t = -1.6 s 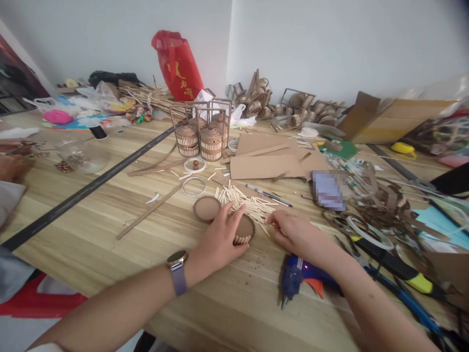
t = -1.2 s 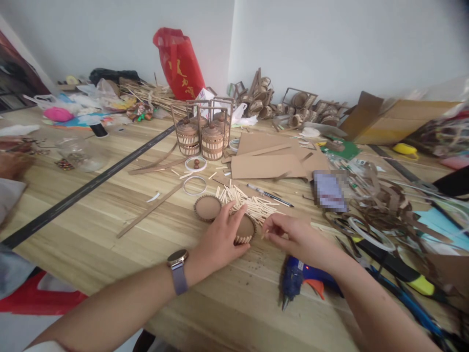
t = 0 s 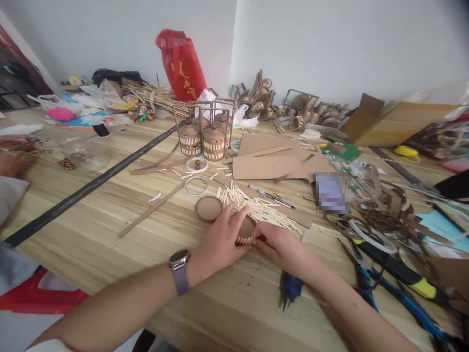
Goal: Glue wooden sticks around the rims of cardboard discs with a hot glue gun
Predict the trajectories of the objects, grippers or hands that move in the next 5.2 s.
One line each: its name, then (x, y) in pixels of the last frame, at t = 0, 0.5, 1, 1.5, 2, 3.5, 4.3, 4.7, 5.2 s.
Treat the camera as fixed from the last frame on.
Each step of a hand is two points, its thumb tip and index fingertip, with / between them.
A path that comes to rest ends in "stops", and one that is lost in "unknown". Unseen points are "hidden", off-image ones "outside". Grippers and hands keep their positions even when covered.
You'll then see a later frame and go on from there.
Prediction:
blue hot glue gun: (294, 282) (294, 282) (294, 282) (294, 282) (294, 282) (302, 248) (297, 253) stops
right hand: (257, 239)/(255, 244) (257, 239)/(255, 244) (257, 240)/(255, 244) (256, 240)/(256, 245) (276, 240)/(275, 243) (288, 255)/(283, 253) (282, 257)/(276, 255) stops

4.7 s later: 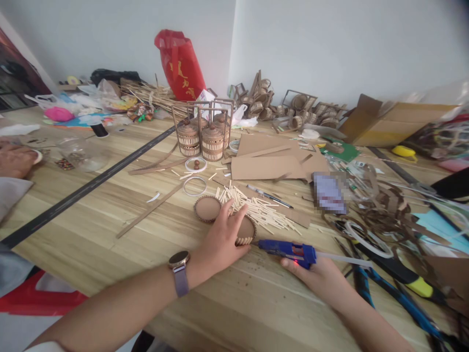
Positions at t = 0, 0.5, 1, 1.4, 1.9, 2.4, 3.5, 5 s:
blue hot glue gun: (295, 252) (295, 252) (295, 252) (295, 252) (307, 245) (296, 270) (283, 280) (283, 280)
short wooden stick: hidden hidden hidden hidden hidden hidden (270, 223) (253, 239)
right hand: (280, 257)/(274, 254) (280, 256)/(273, 253) (280, 257)/(273, 253) (280, 257)/(274, 254) (293, 252)/(294, 260) (294, 260)/(313, 281) (273, 222)/(272, 231) (259, 239)/(248, 238)

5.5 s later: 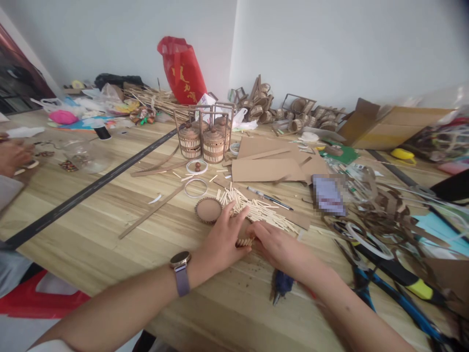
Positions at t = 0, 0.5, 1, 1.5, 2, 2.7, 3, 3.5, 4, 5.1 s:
blue hot glue gun: (284, 281) (284, 281) (284, 281) (284, 281) (284, 281) (295, 252) (312, 250) (296, 257) (294, 258) (292, 258)
left hand: (245, 246)/(249, 207) (246, 250)/(250, 209) (252, 263)/(251, 210) (245, 247)/(248, 206) (247, 252)/(247, 206) (244, 245)/(247, 206) stops
right hand: (258, 241)/(251, 243) (258, 241)/(252, 245) (259, 240)/(251, 244) (259, 240)/(251, 242) (309, 267)/(308, 264) (305, 263)/(302, 258) (295, 261)/(295, 258) (281, 261)/(285, 265) stops

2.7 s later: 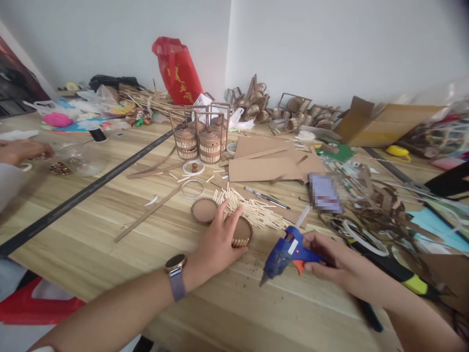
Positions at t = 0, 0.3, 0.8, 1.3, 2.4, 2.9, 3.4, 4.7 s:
blue hot glue gun: (291, 251) (308, 249) (292, 256) (290, 257) (288, 258) (288, 258) (288, 258) (288, 262)
right hand: (302, 262)/(299, 257) (292, 260)/(292, 257) (278, 260)/(282, 264) (275, 261)/(281, 267) (274, 261)/(281, 266) (273, 260)/(280, 266) (274, 260)/(280, 267) (287, 230)/(285, 236)

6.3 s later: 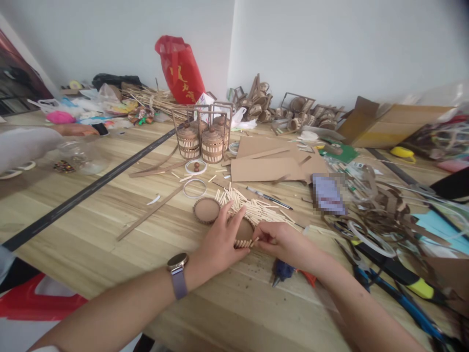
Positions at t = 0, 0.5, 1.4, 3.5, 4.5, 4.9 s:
blue hot glue gun: (287, 269) (287, 269) (287, 269) (307, 245) (294, 257) (292, 258)
right hand: (257, 242)/(255, 246) (253, 242)/(252, 247) (251, 240)/(253, 246) (309, 260)/(305, 251) (279, 263)/(282, 263) (277, 263)/(284, 266)

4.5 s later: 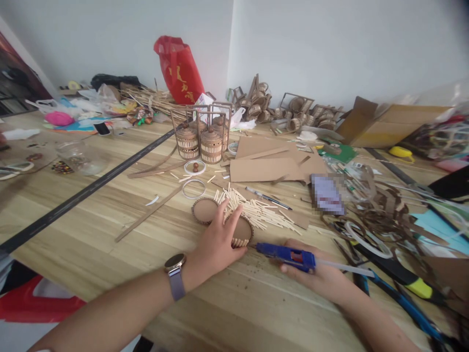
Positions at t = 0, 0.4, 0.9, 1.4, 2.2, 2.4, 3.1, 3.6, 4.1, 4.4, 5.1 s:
blue hot glue gun: (293, 257) (291, 258) (290, 258) (290, 258) (290, 258) (290, 258) (306, 256) (295, 270) (289, 274) stops
short wooden stick: hidden hidden hidden hidden hidden hidden hidden hidden hidden (263, 222) (251, 243)
right hand: (278, 264)/(281, 264) (276, 263)/(283, 267) (277, 264)/(281, 265) (276, 263)/(282, 266) (277, 262)/(282, 267) (277, 262)/(282, 266) (298, 269)/(301, 280) (297, 248)/(308, 262) (263, 223)/(258, 225) (269, 226)/(264, 229) (256, 245)/(253, 247)

